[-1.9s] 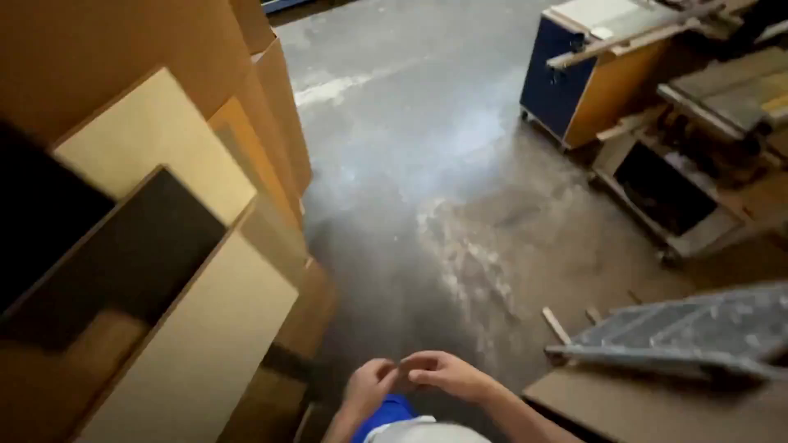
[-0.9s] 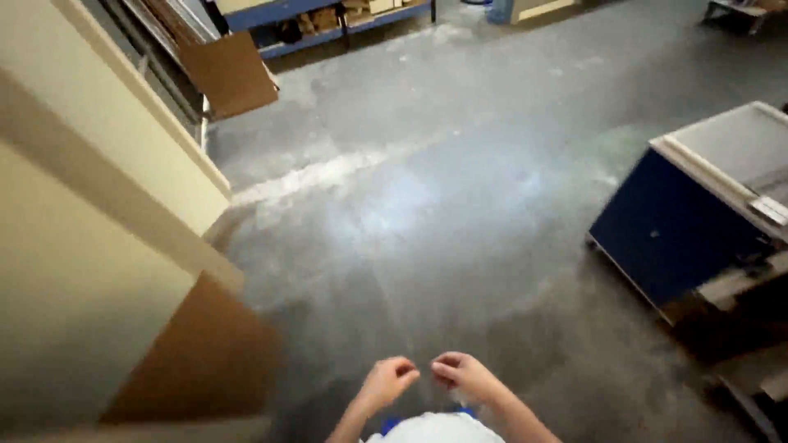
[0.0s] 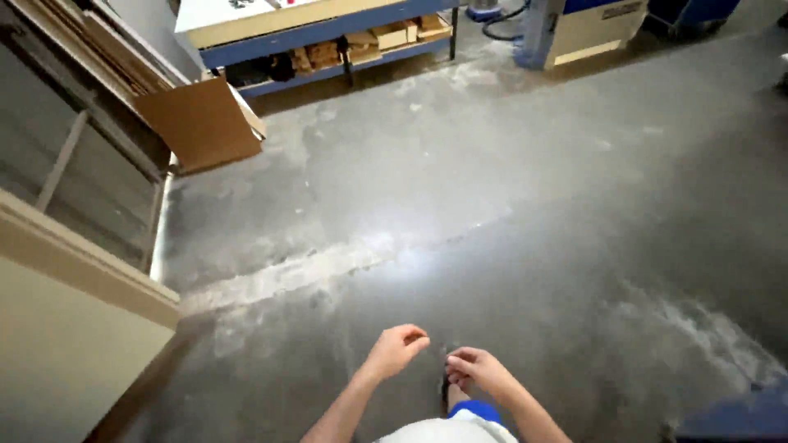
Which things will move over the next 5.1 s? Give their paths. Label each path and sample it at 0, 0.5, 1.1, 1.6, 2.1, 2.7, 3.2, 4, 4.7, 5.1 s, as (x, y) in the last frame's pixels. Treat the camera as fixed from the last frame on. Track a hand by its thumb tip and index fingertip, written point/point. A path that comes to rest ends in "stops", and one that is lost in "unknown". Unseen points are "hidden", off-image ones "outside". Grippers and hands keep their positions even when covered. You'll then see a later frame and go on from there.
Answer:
left hand: (427, 340)/(426, 340) (402, 189)/(403, 192) (382, 70)/(377, 77) (358, 31)/(356, 34) outside outside outside outside outside outside
right hand: (449, 359)/(446, 364) (414, 163)/(422, 165) (386, 67)/(393, 67) (369, 22)/(371, 24) outside outside outside outside outside outside

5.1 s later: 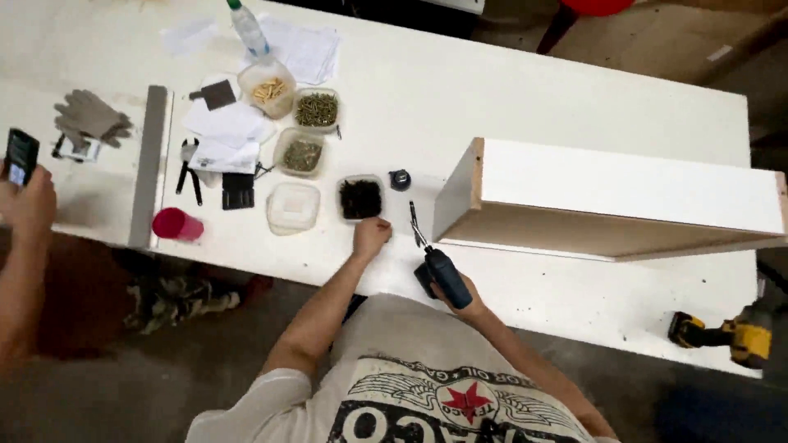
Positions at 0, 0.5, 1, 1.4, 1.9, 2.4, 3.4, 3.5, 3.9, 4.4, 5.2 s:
dark blue cordless driver: (446, 277) (472, 284) (497, 308) (524, 316) (547, 343) (577, 329) (572, 293) (572, 293) (574, 293) (555, 316) (476, 289)
white wooden drawer: (609, 199) (609, 199) (609, 199) (609, 199) (609, 199) (609, 199) (580, 204) (583, 205) (596, 211) (619, 216) (619, 216)
left hand: (388, 232)/(388, 226) (389, 233)/(387, 231) (415, 259)/(415, 251) (453, 252)/(454, 245) (537, 264)/(539, 251) (631, 264)/(634, 245) (617, 225)/(615, 163) (616, 225)/(615, 163) (619, 224)/(620, 161) (551, 253)/(556, 245) (408, 232)/(406, 225)
right hand: (431, 285)/(434, 275) (469, 299)/(471, 288) (482, 320)/(485, 308) (496, 320)/(503, 309) (538, 342)/(549, 334) (582, 329)/(580, 330) (586, 304)/(599, 305) (588, 304)/(600, 305) (590, 302)/(601, 303) (543, 314)/(550, 312) (457, 302)/(459, 296)

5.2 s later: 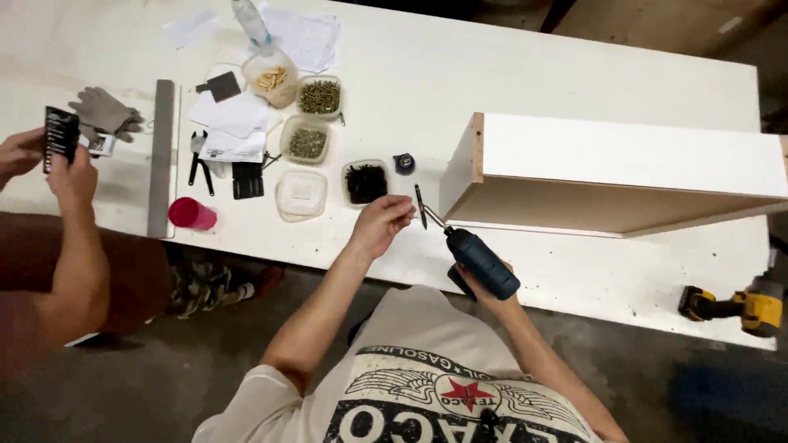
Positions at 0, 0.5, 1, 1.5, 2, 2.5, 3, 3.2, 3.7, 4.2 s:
dark blue cordless driver: (480, 262) (481, 277) (502, 296) (540, 314) (591, 332) (629, 329) (615, 287) (611, 280) (610, 276) (606, 275)
white wooden drawer: (622, 175) (622, 175) (622, 175) (622, 175) (622, 175) (622, 175) (613, 180) (610, 179) stops
left hand: (410, 206)/(408, 199) (360, 188)/(359, 183) (406, 224)/(405, 220) (441, 231)/(442, 223) (533, 262)/(540, 252) (617, 254)/(641, 209) (631, 194)/(626, 125) (629, 189)/(623, 129) stops
right hand: (460, 271)/(461, 264) (459, 282)/(462, 278) (481, 296)/(487, 283) (511, 311)/(517, 298) (559, 328)/(570, 310) (600, 322)/(615, 310) (592, 283)/(605, 279) (589, 277)/(603, 273) (587, 272)/(602, 269) (586, 269)/(596, 268)

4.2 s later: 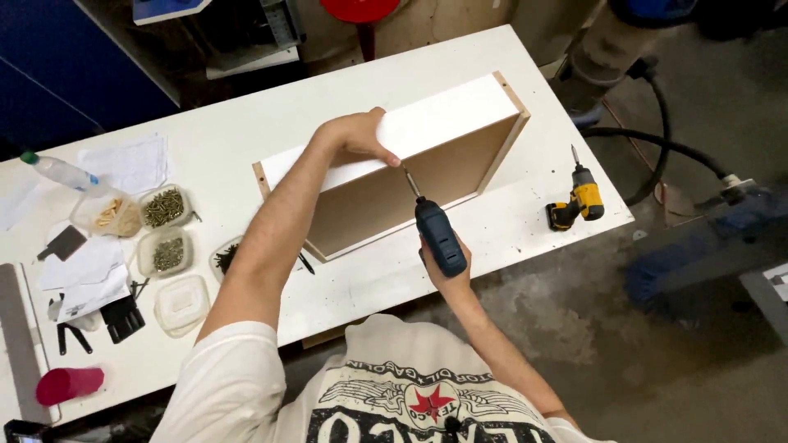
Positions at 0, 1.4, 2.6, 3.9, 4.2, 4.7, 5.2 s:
dark blue cordless driver: (438, 237) (439, 229) (413, 259) (452, 264) (471, 264) (507, 244) (510, 216)
white wooden drawer: (392, 164) (390, 162) (410, 156) (410, 156) (410, 156) (410, 156) (393, 156)
left hand: (398, 164)/(380, 123) (400, 162)/(381, 119) (295, 282)/(293, 279) (376, 267)/(375, 261) (395, 253)/(395, 250) (418, 194)/(415, 175) (473, 133)/(434, 84)
right hand: (421, 242)/(428, 236) (422, 233)/(429, 227) (399, 274)/(403, 270) (441, 282)/(437, 273) (458, 277)/(452, 267) (479, 245)/(474, 242) (487, 220)/(493, 219)

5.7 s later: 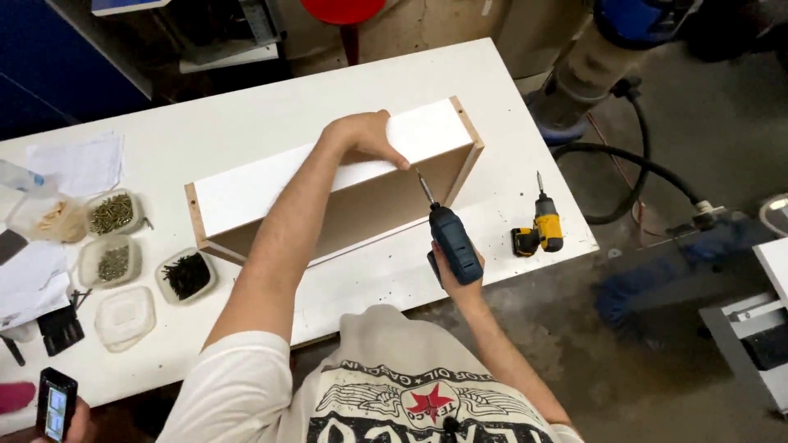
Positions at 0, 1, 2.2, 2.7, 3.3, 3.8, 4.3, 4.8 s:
dark blue cordless driver: (454, 245) (450, 243) (451, 236) (462, 250) (469, 285) (423, 299) (388, 316) (393, 327)
white wooden drawer: (335, 185) (335, 185) (339, 187) (345, 185) (380, 166) stops
left hand: (409, 168)/(385, 128) (410, 166)/(385, 127) (412, 163)/(388, 123) (419, 166)/(399, 107) (433, 155)/(407, 110) (296, 314)/(298, 308) (263, 285)/(258, 283) (301, 296)/(300, 285)
right hand: (433, 246)/(441, 240) (431, 244)/(437, 240) (433, 236)/(435, 238) (437, 251)/(444, 253) (451, 291)/(457, 289) (411, 317)/(407, 300) (369, 327)/(366, 310) (366, 332)/(368, 325)

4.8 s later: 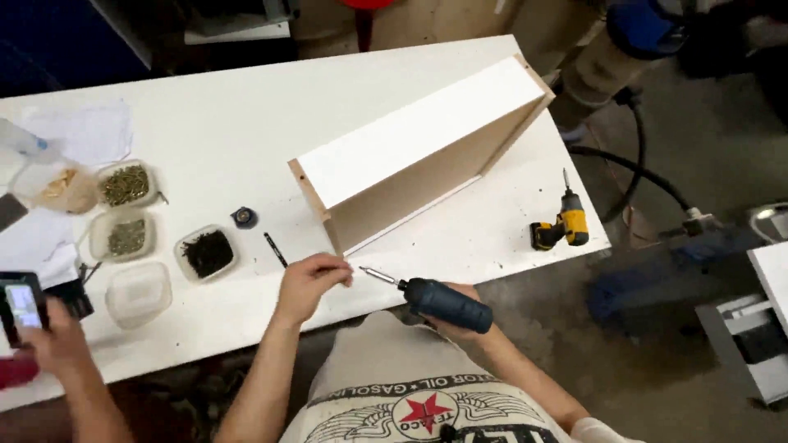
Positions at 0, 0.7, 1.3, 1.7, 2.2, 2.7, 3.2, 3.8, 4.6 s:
dark blue cordless driver: (446, 305) (489, 286) (443, 257) stops
left hand: (346, 273)/(345, 262) (430, 246)/(427, 241) (407, 178)/(368, 139) (406, 184)/(369, 141) (406, 182)/(368, 140) (405, 181)/(368, 139) (407, 180)/(369, 139) (398, 182)/(367, 137) (401, 183)/(369, 137)
right hand: (418, 309)/(420, 303) (471, 289)/(471, 277) (425, 265)/(432, 258) (421, 263)/(428, 257) (421, 260)/(427, 254) stops

